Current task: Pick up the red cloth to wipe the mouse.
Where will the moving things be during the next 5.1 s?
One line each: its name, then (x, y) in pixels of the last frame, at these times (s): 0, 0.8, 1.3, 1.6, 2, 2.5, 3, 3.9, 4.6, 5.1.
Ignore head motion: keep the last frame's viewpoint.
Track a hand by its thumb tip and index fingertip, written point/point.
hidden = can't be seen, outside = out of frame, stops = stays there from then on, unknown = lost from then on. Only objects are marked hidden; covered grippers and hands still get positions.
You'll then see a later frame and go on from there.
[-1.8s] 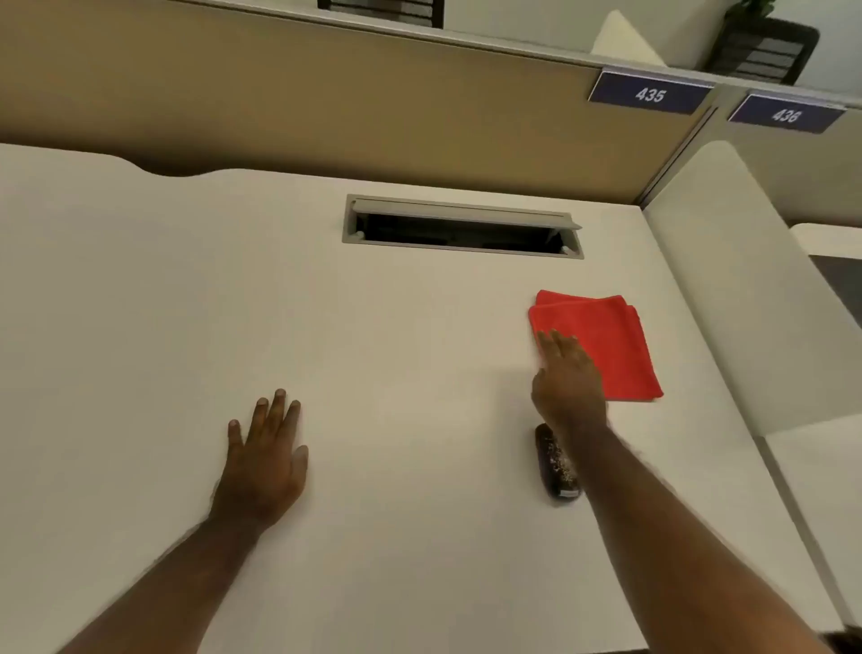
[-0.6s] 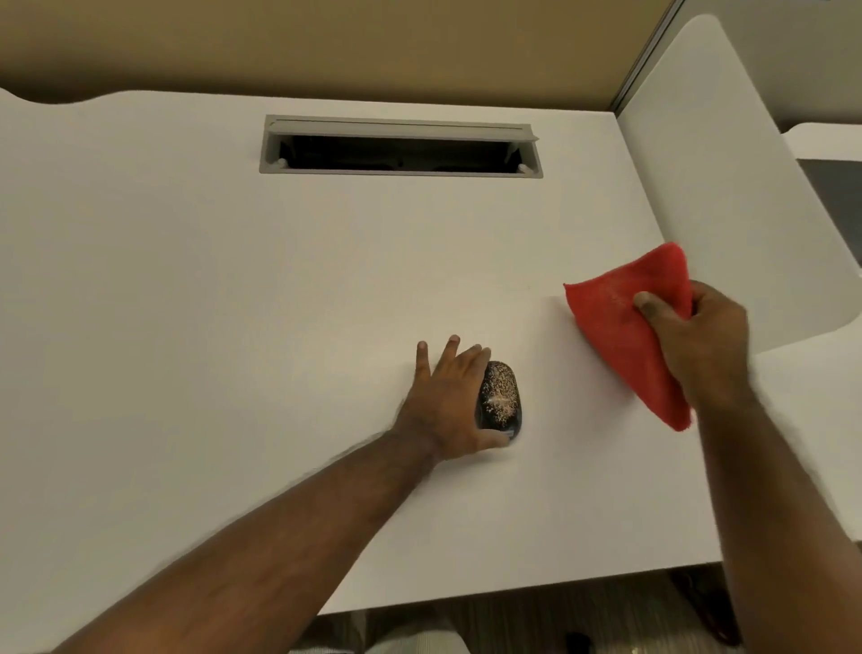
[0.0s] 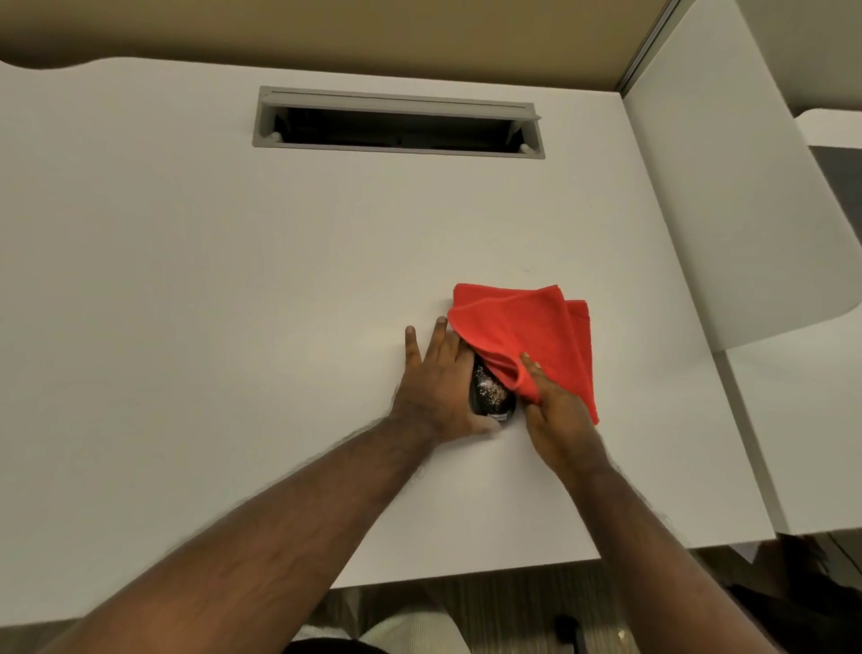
red cloth: (532, 341) (515, 353) (524, 367) (543, 350) (553, 332) (518, 346) (513, 355) (538, 385) (573, 361) (535, 397)
left hand: (509, 422)/(473, 327) (504, 420)/(469, 327) (504, 416)/(470, 327) (509, 423)/(473, 337) (504, 423)/(472, 340) (509, 424)/(469, 325) (503, 421)/(469, 324) (479, 375)/(475, 387) (488, 371)/(501, 348) (482, 364)/(475, 371)
right hand: (533, 401)/(518, 349) (497, 423)/(478, 393) (501, 439)/(483, 395) (520, 401)/(532, 351) (530, 339)/(516, 349) (514, 406)/(498, 368) (508, 431)/(488, 385) (506, 436)/(508, 390) (573, 395)/(567, 428) (477, 446)/(488, 401)

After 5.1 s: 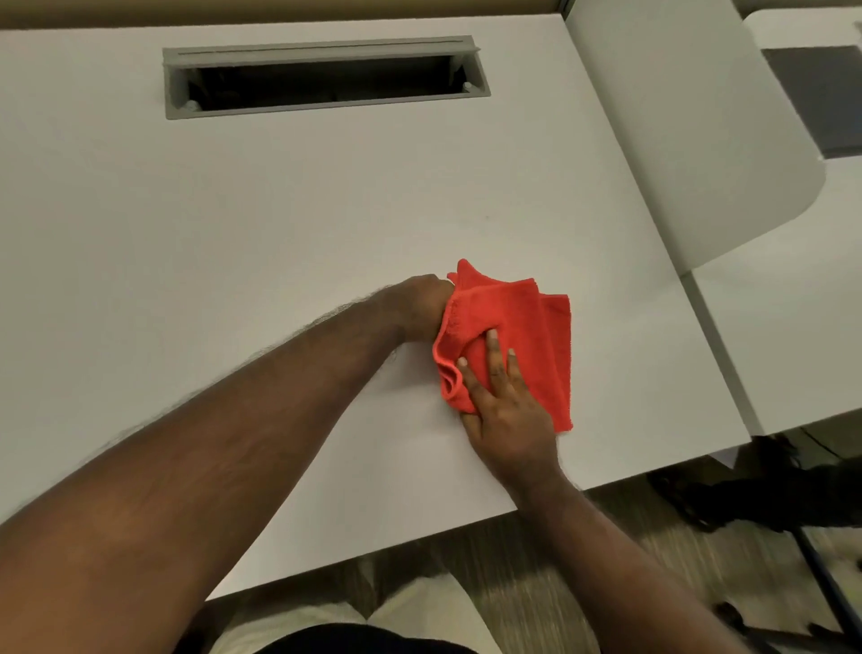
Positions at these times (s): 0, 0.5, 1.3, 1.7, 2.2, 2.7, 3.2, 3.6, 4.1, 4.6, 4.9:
red cloth: (508, 342) (526, 333) (548, 324) (540, 297) (508, 289) (496, 278) (488, 280) (488, 286) (523, 300) (520, 303) (536, 295)
left hand: (451, 318)/(444, 326) (459, 321)/(455, 326) (456, 325)/(479, 305) (505, 349)/(451, 311) (496, 351)/(442, 282) (500, 354)/(431, 270) (501, 357)/(426, 272) (499, 355)/(427, 273) (501, 359)/(433, 272) (502, 363)/(443, 280) (481, 322)/(456, 282)
right hand: (458, 401)/(463, 355) (481, 377)/(498, 325) (524, 346)/(520, 351) (510, 304)/(510, 329) (480, 324)/(468, 326) (469, 335)/(454, 334) (458, 308)/(450, 304) (460, 314)/(458, 319) (512, 334)/(531, 353) (513, 358)/(503, 331) (534, 337)/(525, 347)

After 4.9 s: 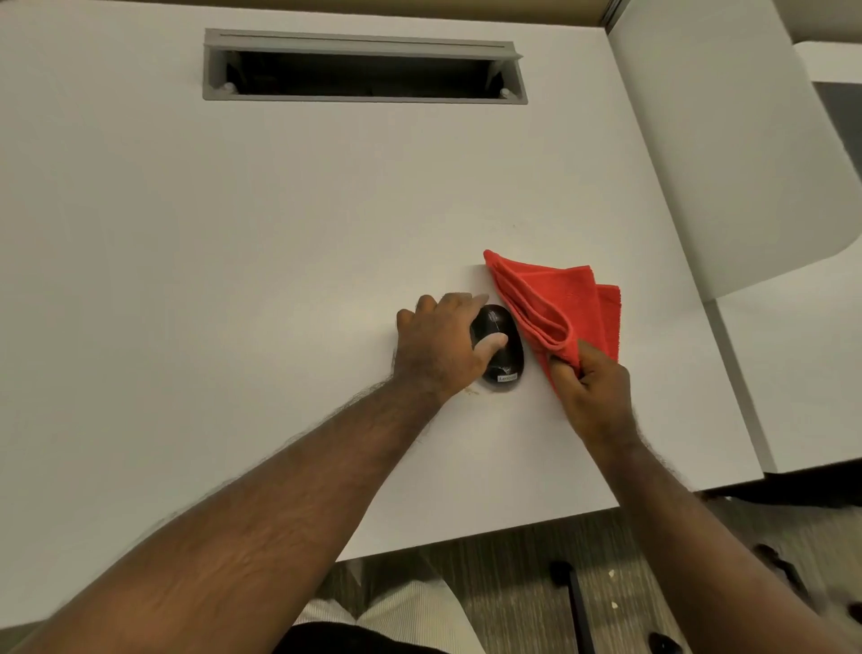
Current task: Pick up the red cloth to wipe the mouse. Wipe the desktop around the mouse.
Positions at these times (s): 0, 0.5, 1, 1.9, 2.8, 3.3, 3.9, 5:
red cloth: (562, 310) (568, 332) (535, 347) (542, 329) (668, 296) (573, 271) (480, 340) (768, 564)
black computer mouse: (497, 347) (498, 351) (492, 342) (483, 327) (508, 342) (432, 314) (391, 320) (501, 371)
left hand: (503, 332)/(480, 290) (500, 337)/(484, 311) (481, 330)/(473, 316) (496, 331)/(482, 311) (525, 382)/(490, 311) (454, 351)/(418, 283) (410, 361)/(382, 293) (512, 412)/(501, 341)
right hand: (555, 353)/(545, 362) (547, 377)/(566, 342) (503, 399)/(507, 364) (502, 386)/(499, 359) (695, 289)/(687, 276) (515, 299)/(528, 268) (469, 405)/(456, 359) (814, 537)/(796, 532)

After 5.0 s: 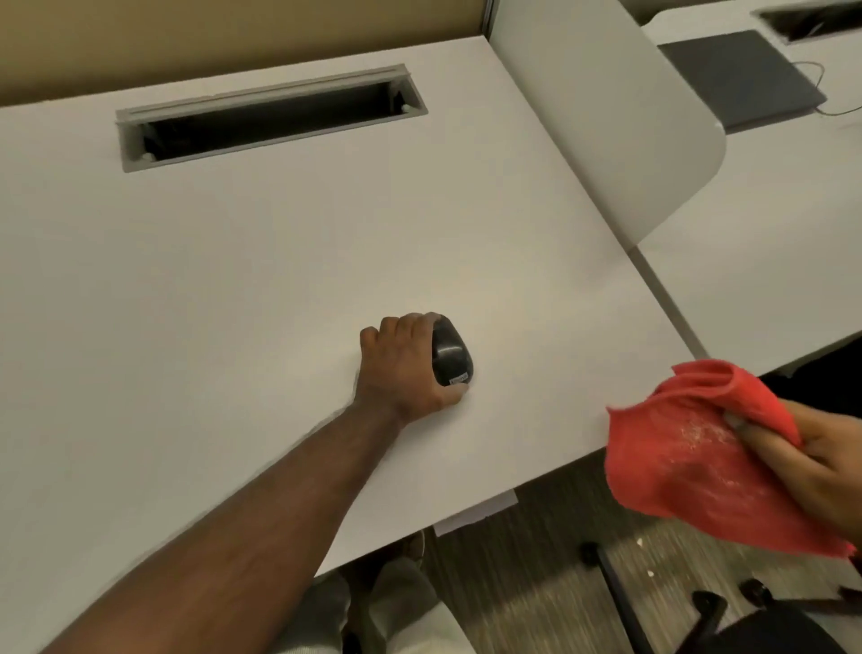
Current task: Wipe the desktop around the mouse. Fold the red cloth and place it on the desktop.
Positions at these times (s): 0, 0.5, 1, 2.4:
red cloth: (707, 458) (587, 288) (481, 170) (429, 201)
left hand: (464, 386)/(441, 325) (492, 244)/(444, 158) (426, 87)/(437, 81) (370, 184)/(377, 172)
right hand: (733, 420)/(726, 425) (552, 219)/(564, 240) (485, 133)/(476, 105) (465, 170)/(469, 157)

